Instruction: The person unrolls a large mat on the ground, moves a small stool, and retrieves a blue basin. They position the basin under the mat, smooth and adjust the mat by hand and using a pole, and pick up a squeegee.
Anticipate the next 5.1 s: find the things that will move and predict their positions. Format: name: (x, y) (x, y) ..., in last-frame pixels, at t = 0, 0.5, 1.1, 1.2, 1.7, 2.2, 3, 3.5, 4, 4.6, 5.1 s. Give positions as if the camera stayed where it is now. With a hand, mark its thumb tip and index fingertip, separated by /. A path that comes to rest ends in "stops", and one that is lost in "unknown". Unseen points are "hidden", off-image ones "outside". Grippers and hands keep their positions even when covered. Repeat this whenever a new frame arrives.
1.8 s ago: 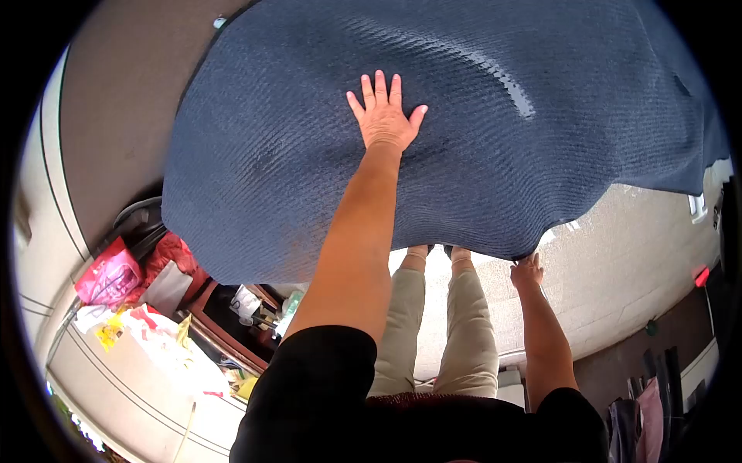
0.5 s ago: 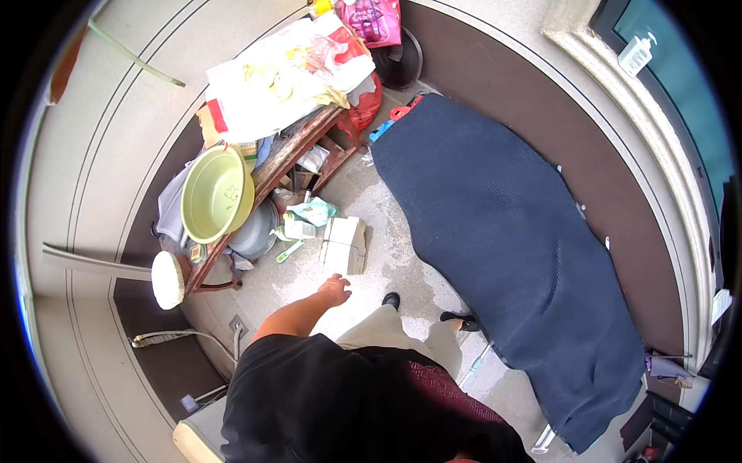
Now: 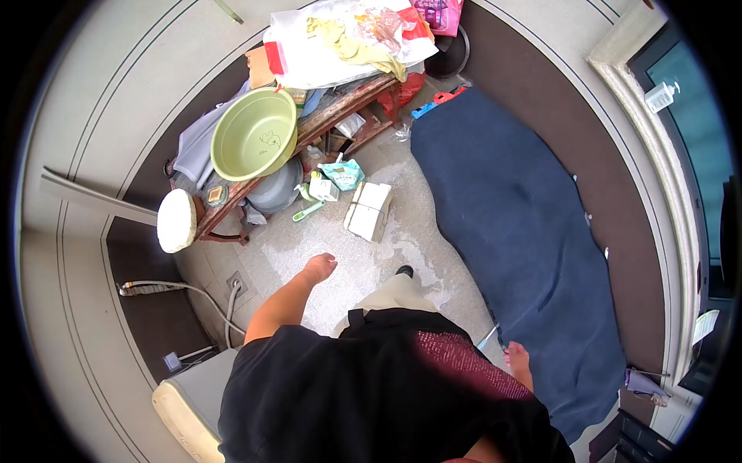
left hand: (335, 264)/(331, 260) (356, 264)/(356, 255) (364, 244)/(366, 238) (371, 244)/(374, 239) (393, 330)/(395, 325) (394, 428)/(399, 422) outside (364, 440)/(371, 431) (382, 374)/(385, 363) (385, 350)/(384, 338) (504, 349)/(505, 339)
right hand: (510, 347)/(509, 345) (440, 426)/(438, 425) (334, 405)/(340, 406) (316, 407)/(320, 409) (284, 417)/(286, 416) (269, 433)/(268, 430) outside outside outside (487, 430)/(491, 423) outside

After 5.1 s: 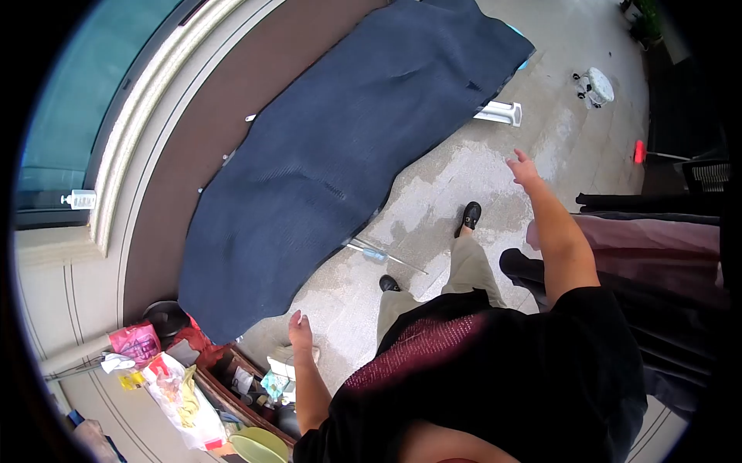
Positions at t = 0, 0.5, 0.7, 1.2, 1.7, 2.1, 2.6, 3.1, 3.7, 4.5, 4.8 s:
left hand: (306, 317)/(300, 312) (422, 202)/(411, 196) (426, 167)/(417, 166) (442, 83)/(432, 81) (523, 83)/(510, 82) (535, 71)/(524, 71) (505, 64)/(500, 66) (528, 36)/(525, 37) (529, 22)/(526, 23) (584, 17)/(586, 22) outside/(570, 5)
right hand: (509, 159)/(515, 153) (618, 192)/(614, 200) (623, 167)/(619, 172) (627, 120)/(622, 125) (638, 104)/(637, 108) (602, 36)/(600, 40) (593, 48)/(591, 48) (590, 30)/(586, 30) (579, 5)/(578, 6) outside outside

